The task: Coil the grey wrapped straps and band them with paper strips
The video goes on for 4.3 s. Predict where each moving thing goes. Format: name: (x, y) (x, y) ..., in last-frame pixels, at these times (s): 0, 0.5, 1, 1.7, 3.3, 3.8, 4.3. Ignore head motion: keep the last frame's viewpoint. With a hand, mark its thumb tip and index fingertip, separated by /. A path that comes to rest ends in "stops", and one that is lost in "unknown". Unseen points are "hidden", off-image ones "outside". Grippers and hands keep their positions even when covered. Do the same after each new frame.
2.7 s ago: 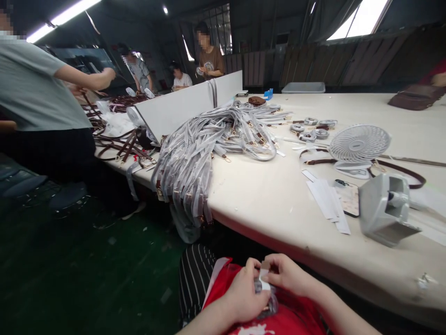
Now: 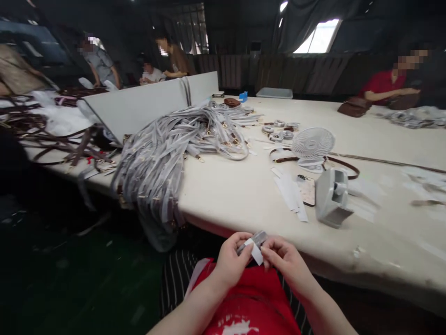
grey wrapped strap: (252, 245) (239, 241) (239, 244) (241, 259) (242, 267) (227, 242) (236, 246)
white paper strip: (255, 251) (243, 247) (236, 240) (238, 247) (242, 258) (222, 231) (232, 233)
left hand: (258, 244)/(253, 240) (241, 239)/(240, 235) (248, 247)/(240, 237) (248, 253)/(241, 245) (234, 250)/(238, 230) (219, 238)/(218, 213) (236, 236)/(233, 221)
right hand: (264, 247)/(268, 258) (249, 253)/(257, 264) (243, 256)/(252, 268) (257, 258)/(252, 232) (242, 248)/(244, 259) (253, 222)/(243, 221) (236, 236)/(235, 240)

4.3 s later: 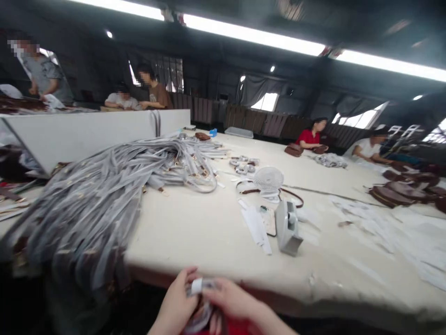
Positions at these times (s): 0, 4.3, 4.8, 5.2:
grey wrapped strap: hidden (156, 265) (122, 302) (158, 306)
left hand: (201, 289)/(198, 269) (150, 247)/(164, 250) (12, 253)/(33, 241) (135, 268)/(144, 264)

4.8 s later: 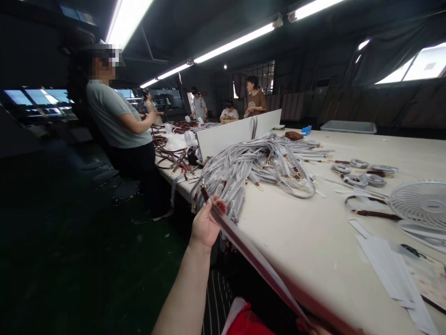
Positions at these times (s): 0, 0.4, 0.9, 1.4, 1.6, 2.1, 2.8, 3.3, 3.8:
grey wrapped strap: (251, 256) (272, 277) (297, 275) (315, 267) (307, 268) (282, 219) (267, 199) (284, 236) (280, 249)
left hand: (211, 200)/(216, 197) (262, 238)/(265, 238) (279, 274)/(286, 271) (254, 270)/(283, 264) (269, 269)/(283, 271) (248, 238)/(252, 256) (233, 207)/(232, 219) (250, 229)/(266, 259) (278, 222)/(282, 224)

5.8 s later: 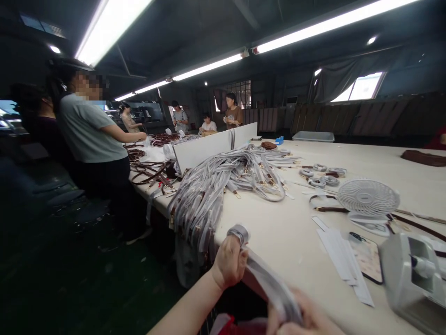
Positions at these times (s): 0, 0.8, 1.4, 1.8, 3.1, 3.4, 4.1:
grey wrapped strap: (251, 259) (244, 232) (213, 213) (237, 227) (260, 255) (262, 274) (262, 273)
left hand: (251, 249)/(249, 247) (229, 211)/(243, 228) (199, 195)/(208, 204) (244, 229)/(241, 224) unknown
right hand: (284, 298)/(278, 317) (253, 286)/(253, 295) (274, 269)/(268, 270) unknown

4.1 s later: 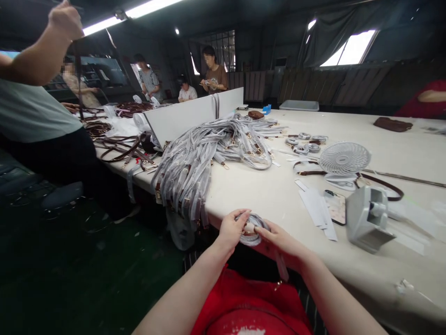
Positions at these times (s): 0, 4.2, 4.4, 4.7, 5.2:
grey wrapped strap: (252, 230) hidden (242, 245) (248, 248) (249, 238)
white paper strip: hidden hidden hidden (248, 236) (252, 226)

